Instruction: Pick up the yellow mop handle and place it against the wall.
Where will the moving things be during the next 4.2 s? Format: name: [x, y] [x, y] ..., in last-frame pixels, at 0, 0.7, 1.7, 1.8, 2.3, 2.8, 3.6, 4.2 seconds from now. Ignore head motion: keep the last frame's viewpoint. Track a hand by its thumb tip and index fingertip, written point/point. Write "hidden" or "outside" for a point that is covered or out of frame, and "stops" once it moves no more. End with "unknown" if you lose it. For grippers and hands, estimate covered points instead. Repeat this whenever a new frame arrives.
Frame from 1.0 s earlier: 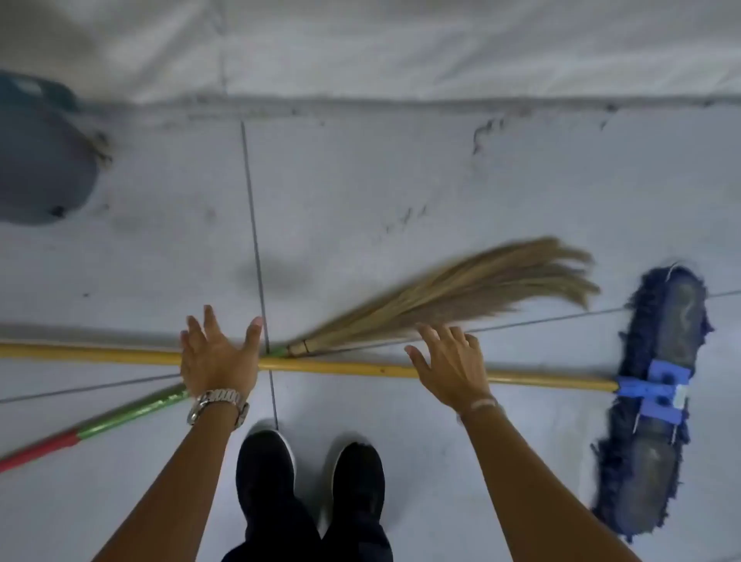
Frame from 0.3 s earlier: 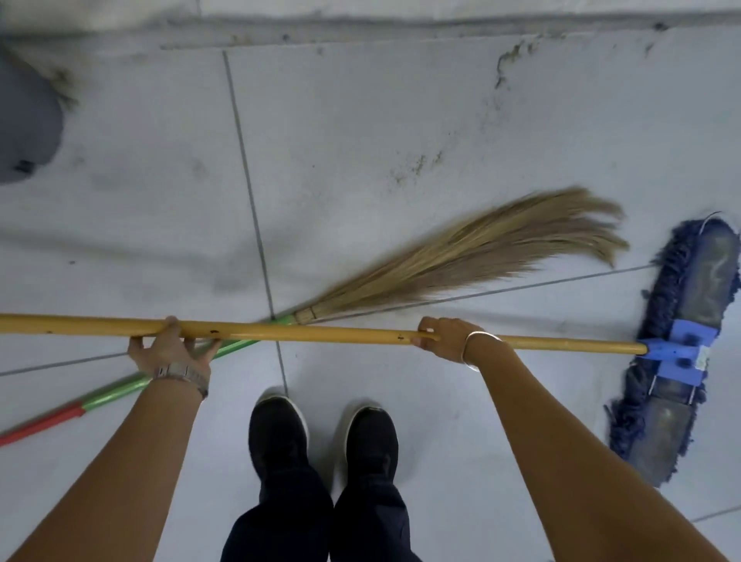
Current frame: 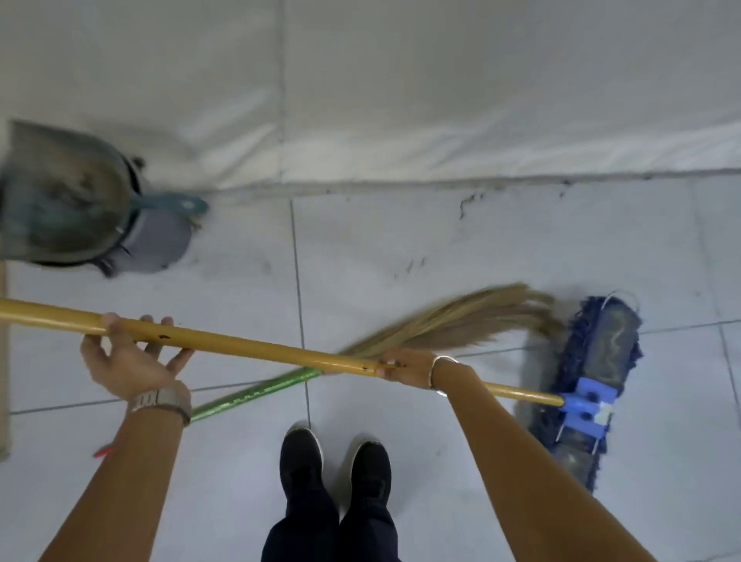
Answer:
blue dust mop with yellow handle: [318, 360] hidden hidden hidden hidden hidden outside outside

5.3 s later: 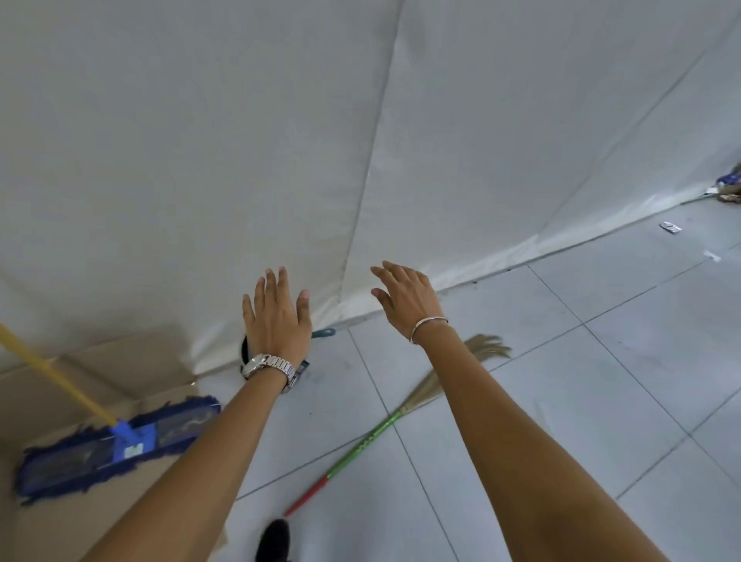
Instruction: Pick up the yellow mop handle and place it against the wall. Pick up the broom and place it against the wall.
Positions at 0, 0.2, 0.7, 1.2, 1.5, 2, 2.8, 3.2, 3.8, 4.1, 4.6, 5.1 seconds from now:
grass broom with red and green handle: [397, 415] [397, 415] [397, 415] [398, 411] [398, 417] [379, 383] [348, 308] [273, 339] outside outside outside outside
left hand: [302, 291]/[280, 267] [332, 294]/[312, 278] [353, 352]/[333, 349] [335, 447]/[329, 475] [329, 462]/[328, 465] [295, 398]/[282, 402] [226, 190]/[166, 153] [56, 109]/outside outside outside outside outside
right hand: [376, 288]/[375, 266] [399, 298]/[398, 282] [401, 353]/[398, 344] [382, 417]/[378, 410] [381, 428]/[379, 423] [363, 394]/[362, 391] [316, 311]/[323, 296] [235, 329]/[241, 311] [5, 408]/[13, 390] outside outside outside

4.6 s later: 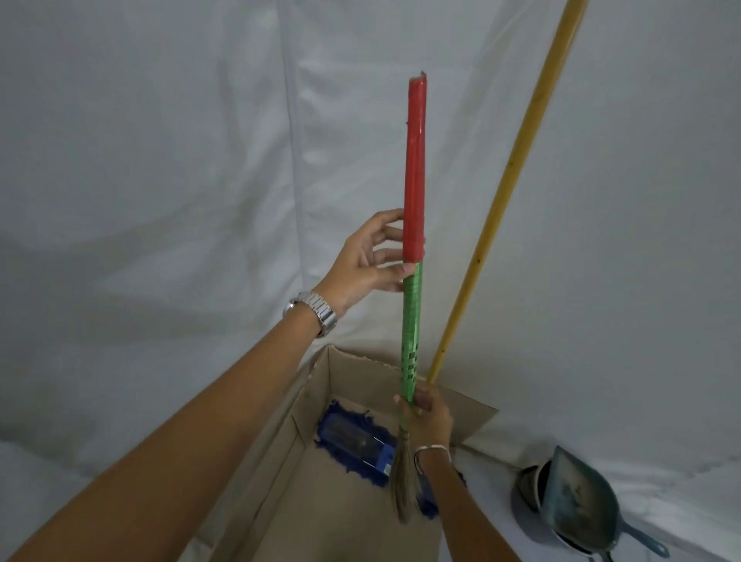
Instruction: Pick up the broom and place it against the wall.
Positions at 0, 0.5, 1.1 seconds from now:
grass broom with red and green handle: [406, 408] [302, 355] [287, 347]
left hand: [413, 270]/[413, 216] [296, 284]/[299, 253] [270, 273]/[251, 244]
right hand: [396, 400]/[407, 393] [304, 371]/[311, 369] [291, 372]/[293, 359]

